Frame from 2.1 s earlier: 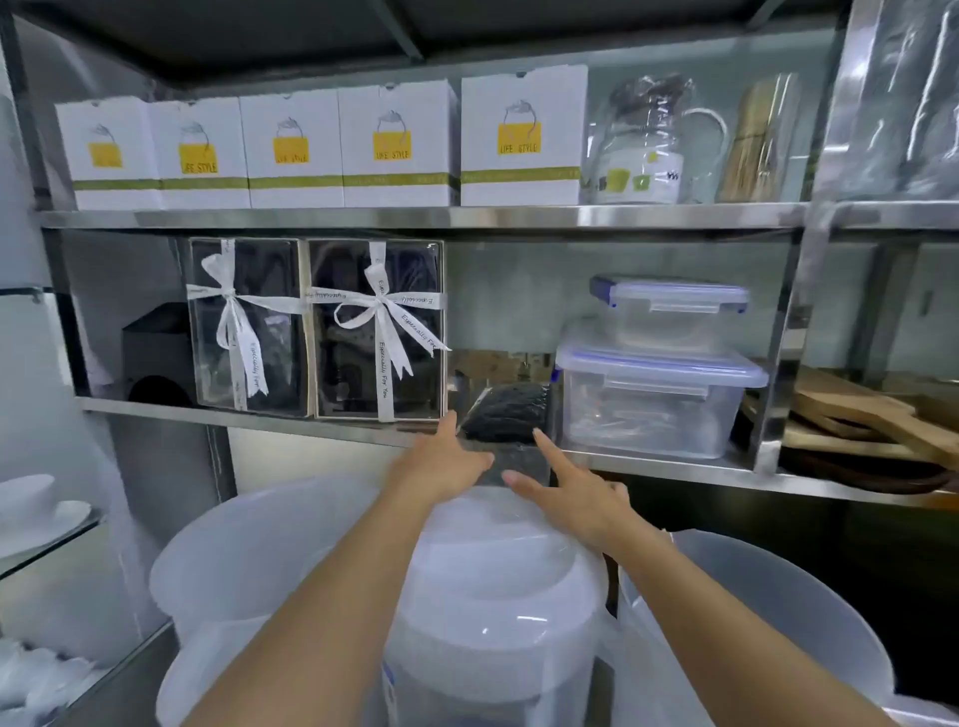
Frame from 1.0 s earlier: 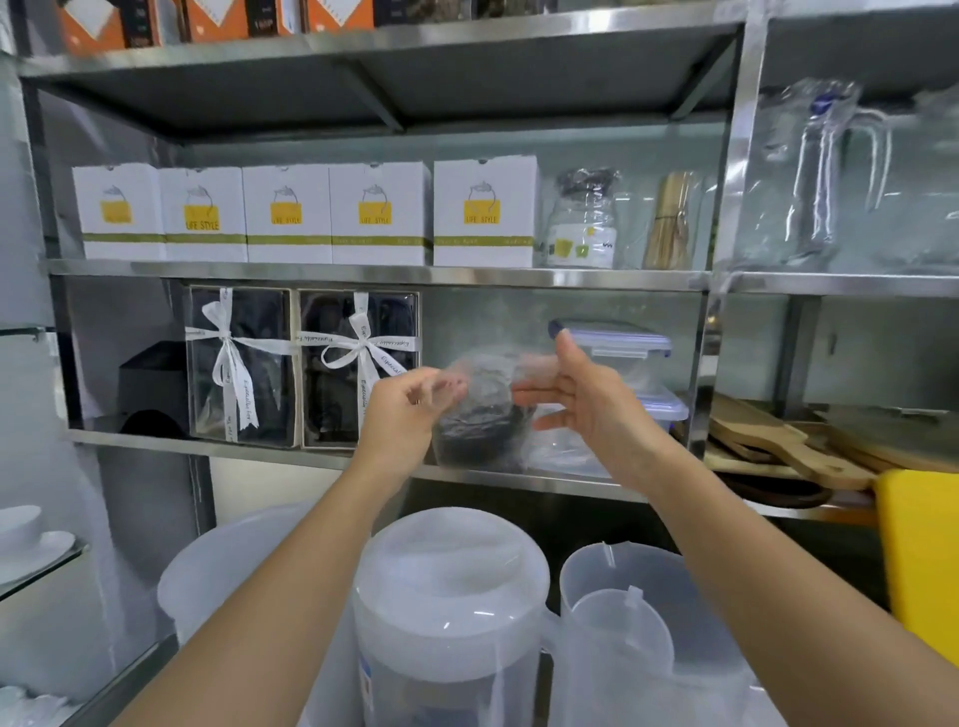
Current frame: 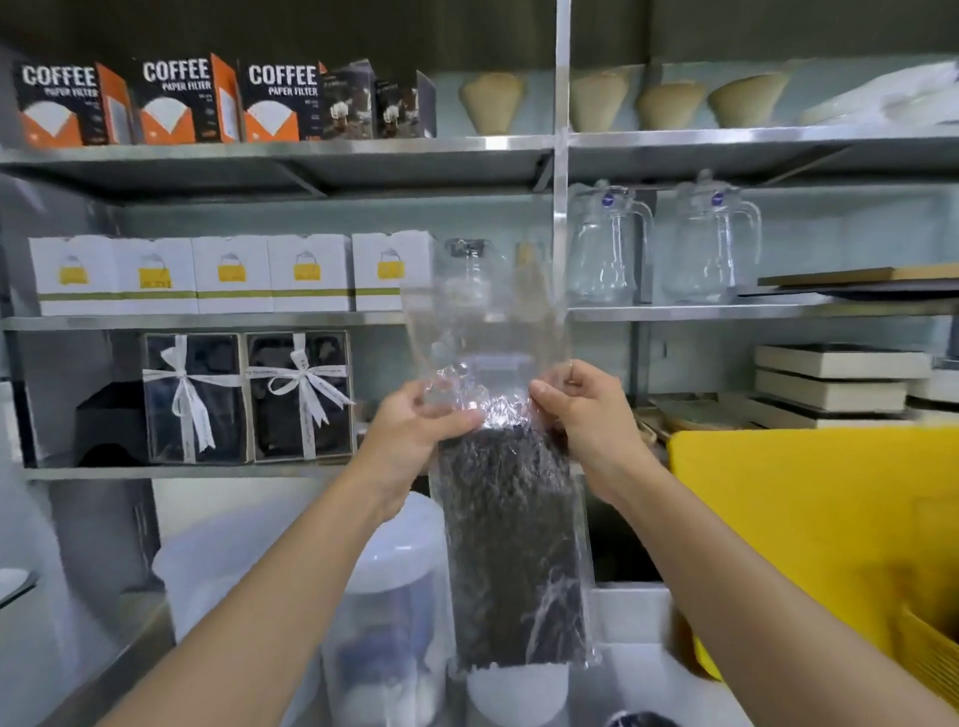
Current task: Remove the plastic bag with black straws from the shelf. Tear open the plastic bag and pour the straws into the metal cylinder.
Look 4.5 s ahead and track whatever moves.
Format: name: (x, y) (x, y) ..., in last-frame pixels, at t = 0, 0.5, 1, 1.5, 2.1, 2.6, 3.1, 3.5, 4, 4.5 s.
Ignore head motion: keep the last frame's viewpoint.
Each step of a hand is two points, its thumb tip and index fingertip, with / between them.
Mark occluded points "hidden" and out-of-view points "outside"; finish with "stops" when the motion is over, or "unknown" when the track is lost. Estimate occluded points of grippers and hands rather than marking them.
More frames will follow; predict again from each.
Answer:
clear plastic bag: (502, 465) (578, 593) outside outside outside outside outside outside (606, 716) (575, 664)
bunch of black straws: (512, 547) (598, 703) outside outside outside outside outside outside outside outside
left hand: (489, 416)/(461, 386) (541, 498)/(494, 471) (727, 694)/(641, 585) (521, 601)/(528, 623) (518, 567)/(514, 583) (481, 556)/(456, 550) (577, 689)/(561, 689) (577, 638)/(577, 652) (586, 575)/(576, 583) (565, 511)/(557, 517)
right hand: (530, 384)/(538, 395) (609, 503)/(622, 527) (621, 598)/(693, 623) (718, 645)/(800, 680) (646, 705)/(627, 654) (620, 692)/(644, 704) (660, 696)/(674, 700) (677, 678)/(696, 690) (686, 622)/(702, 575) (716, 712)/(698, 669)

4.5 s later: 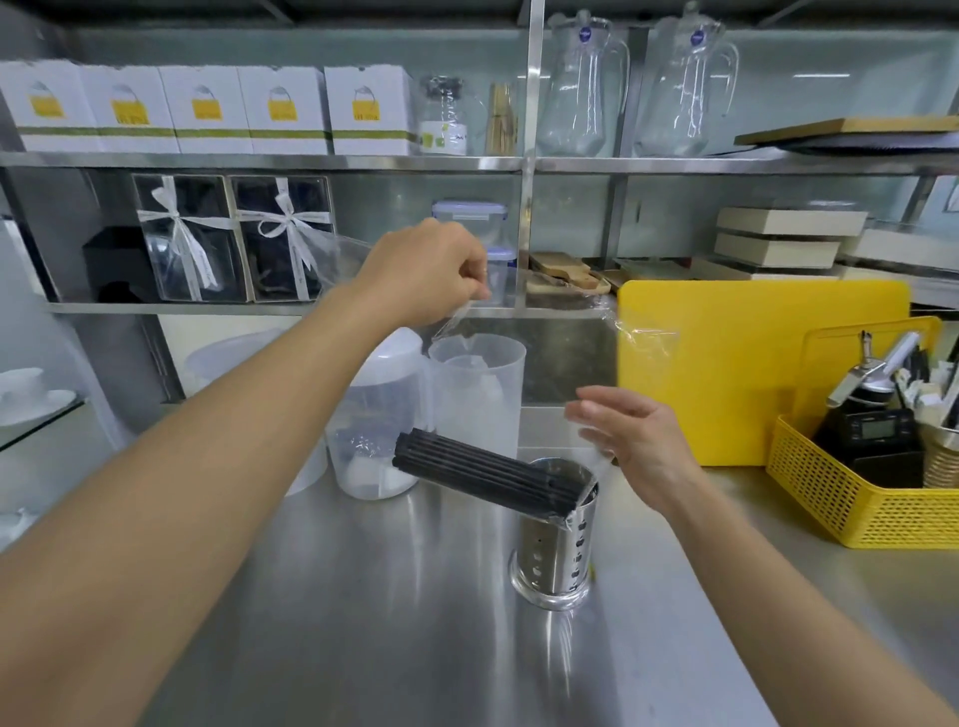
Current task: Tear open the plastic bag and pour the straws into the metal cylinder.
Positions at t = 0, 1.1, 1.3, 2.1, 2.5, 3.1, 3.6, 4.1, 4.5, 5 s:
clear plastic bag: (487, 375) (545, 361) (565, 362) (591, 362) (659, 373) (679, 383) (661, 377) (642, 363) (610, 352) (590, 349)
bunch of black straws: (491, 475) (569, 485) (584, 475) (629, 445) (707, 451) (725, 455) (686, 456) (674, 446) (642, 441) (620, 445)
left hand: (488, 281)/(483, 287) (426, 308)/(426, 306) (440, 311)/(441, 310) (453, 353)/(454, 356) (518, 384)/(521, 378) (539, 415)/(540, 404) (514, 360)/(469, 322) (516, 382)/(518, 375) (493, 399)/(495, 401) (479, 425)/(490, 419)
right hand: (577, 408)/(575, 393) (674, 370)/(665, 378) (670, 417)/(655, 381) (713, 389)/(709, 386) (788, 390)/(788, 398) (801, 392)/(802, 394) (774, 391)/(776, 394) (745, 364)/(746, 365) (703, 338)/(703, 340) (665, 330)/(666, 325)

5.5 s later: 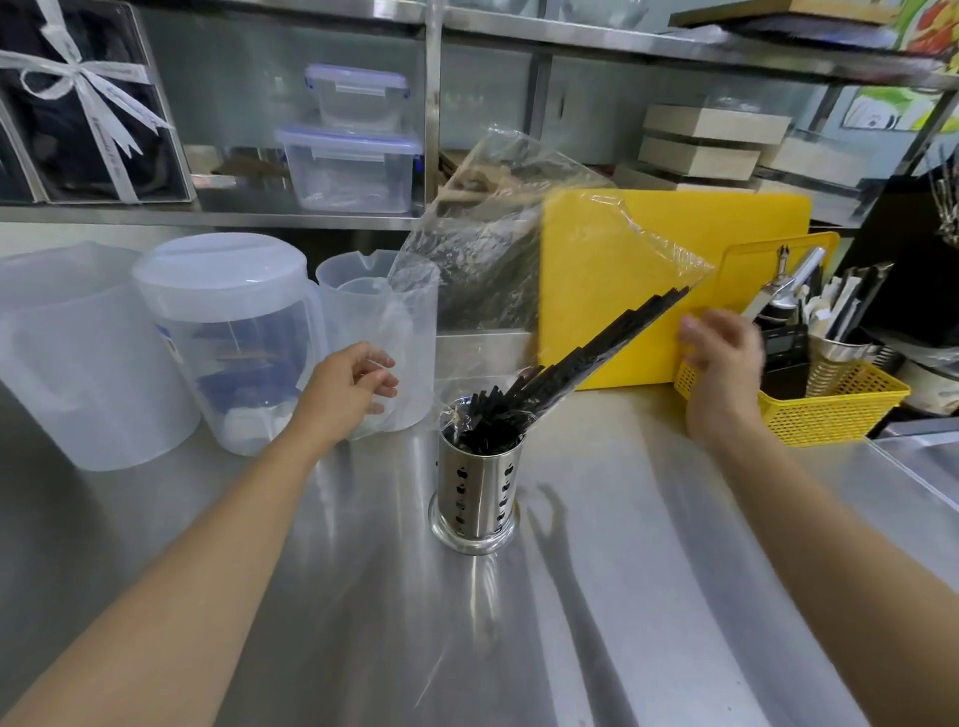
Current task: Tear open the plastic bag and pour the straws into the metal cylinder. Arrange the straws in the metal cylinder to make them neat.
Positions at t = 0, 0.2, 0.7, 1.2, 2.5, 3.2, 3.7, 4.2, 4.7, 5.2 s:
clear plastic bag: (517, 277) (515, 283) (488, 291) (464, 286) (464, 235) (443, 203) (505, 206) (656, 322) (682, 557) (665, 594)
bunch of black straws: (551, 382) (550, 383) (538, 383) (524, 388) (495, 422) stops
left hand: (378, 371)/(392, 367) (378, 377)/(392, 373) (379, 390)/(387, 385) (369, 384)/(373, 378) (336, 321)/(341, 314) (319, 289)/(327, 284) (364, 264)/(372, 262) (520, 357)/(525, 361) (592, 549)/(593, 562) (594, 577)/(582, 571)
right hand: (672, 319)/(695, 306) (576, 399)/(595, 355) (521, 387)/(536, 363) (503, 368)/(526, 341) (608, 216)/(600, 226) (604, 167)/(596, 182) (685, 135)/(680, 150) (781, 238)/(784, 246) (779, 476)/(787, 473) (697, 598)/(705, 561)

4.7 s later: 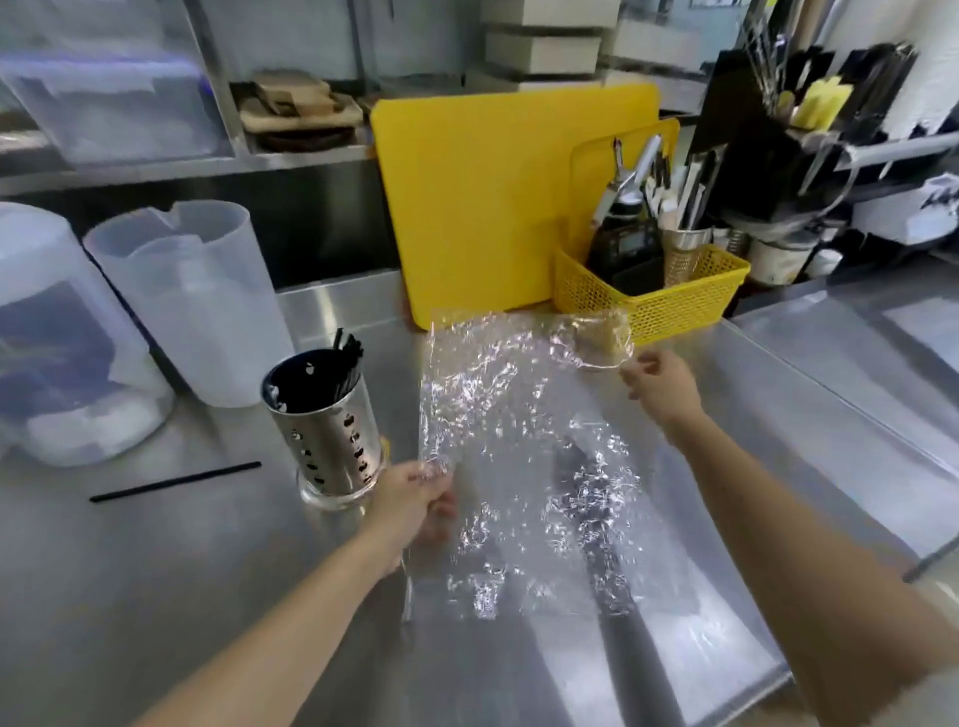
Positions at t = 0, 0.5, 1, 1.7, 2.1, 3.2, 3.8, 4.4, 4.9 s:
clear plastic bag: (532, 465) (532, 500) (516, 470) stops
bunch of black straws: (327, 378) (327, 378) (327, 378) (327, 378) (327, 378) (327, 378) (327, 378) (339, 360) (332, 369)
single black straw: (175, 481) (175, 481) (175, 481) (162, 475) (158, 489) (214, 294) hidden hidden hidden
left hand: (450, 477)/(452, 489) (466, 501)/(455, 498) (383, 450)/(373, 448) (190, 479)/(201, 449) (171, 536)/(193, 515) (250, 307)/(236, 297) (307, 372)/(301, 345) (336, 363)/(340, 332) (327, 358)/(327, 340)
right hand: (622, 369)/(631, 365) (567, 496)/(577, 460) (470, 363)/(486, 333) (307, 454)/(353, 369) (314, 453)/(351, 385) (304, 449)/(349, 379) (303, 441)/(333, 369) (348, 334)/(353, 315) (325, 352)/(317, 338)

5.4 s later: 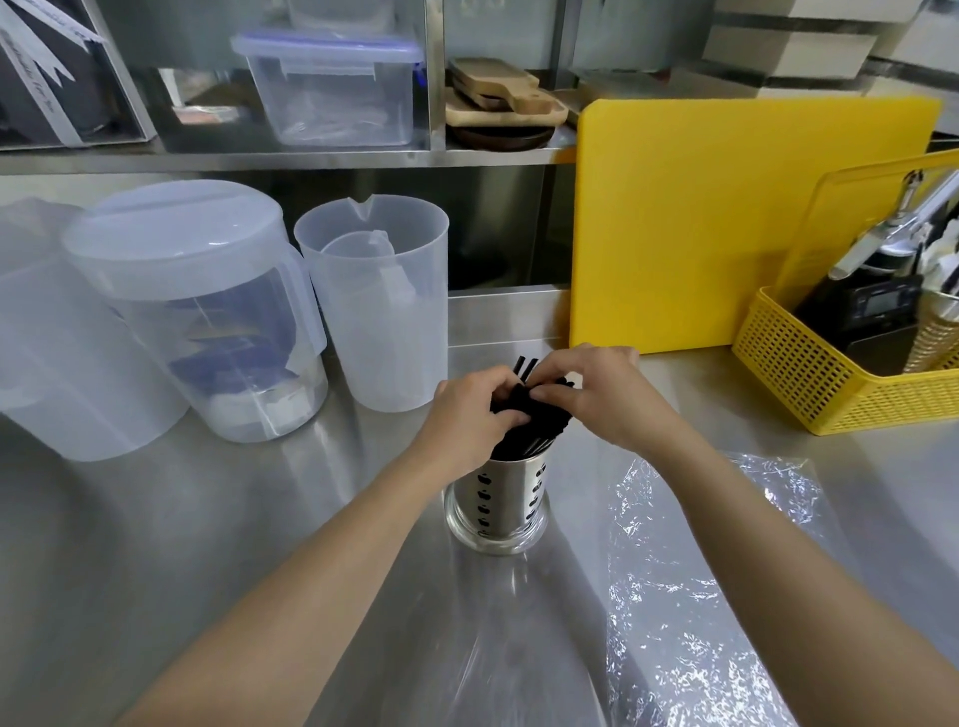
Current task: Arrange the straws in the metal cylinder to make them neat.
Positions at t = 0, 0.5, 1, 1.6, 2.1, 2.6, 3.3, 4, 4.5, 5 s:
left hand: (530, 412)/(533, 398) (518, 401)/(519, 398) (516, 395)/(524, 381) (503, 379)/(516, 364) (524, 350)/(545, 344) (410, 288)/(409, 286) (486, 350)/(488, 314) (520, 418)/(527, 391) (559, 457)/(538, 424) (510, 422)/(489, 423)
right hand: (530, 380)/(522, 383) (520, 394)/(517, 381) (503, 380)/(505, 374) (504, 361)/(527, 369) (497, 329)/(511, 329) (525, 366)/(496, 305) (541, 317)/(560, 346) (499, 399)/(500, 388) (571, 370)/(572, 378) (538, 419)/(543, 405)

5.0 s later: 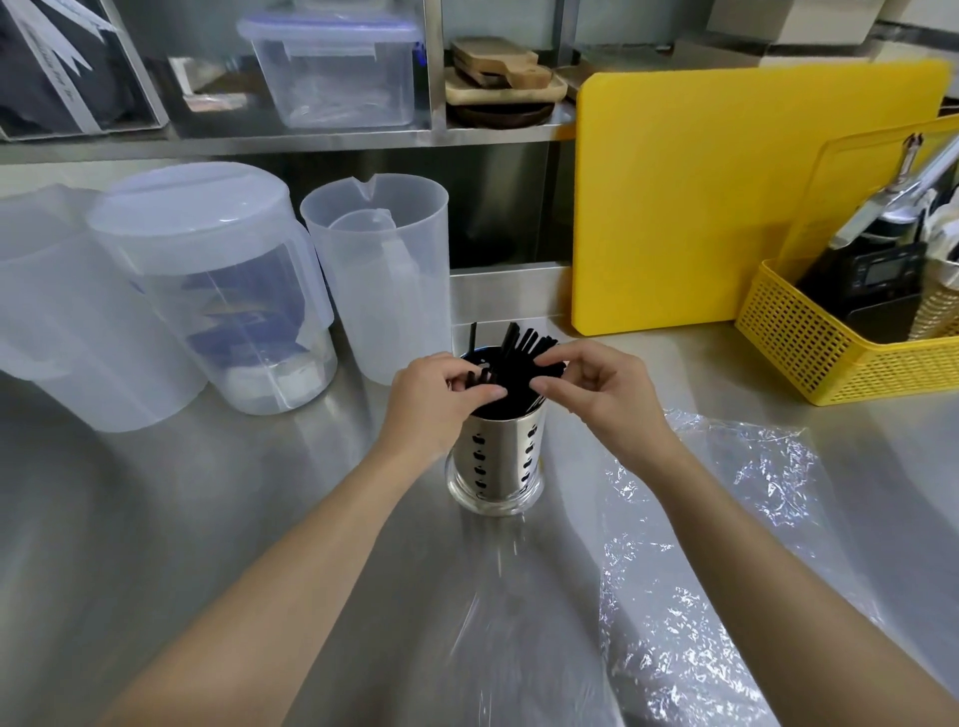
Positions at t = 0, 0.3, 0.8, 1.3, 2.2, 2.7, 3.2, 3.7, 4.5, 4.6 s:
bunch of black straws: (514, 375) (509, 377) (500, 383) (514, 375) (521, 378) (521, 371) (530, 360) (502, 369) stops
left hand: (506, 384)/(487, 387) (498, 385)/(480, 386) (495, 378)/(490, 363) (509, 277)/(510, 279) (513, 377)/(527, 365) (529, 379)/(518, 355) (549, 363)/(537, 354) (477, 341)/(456, 311) (426, 322)/(429, 312) (422, 325)/(426, 317)
right hand: (532, 380)/(535, 364) (514, 367)/(510, 359) (478, 355)/(485, 356) (528, 258)/(523, 240) (511, 313)/(518, 307) (555, 322)/(556, 323) (585, 355)/(584, 361) (548, 348)/(552, 349) (572, 309)/(574, 308) (571, 311)/(572, 310)

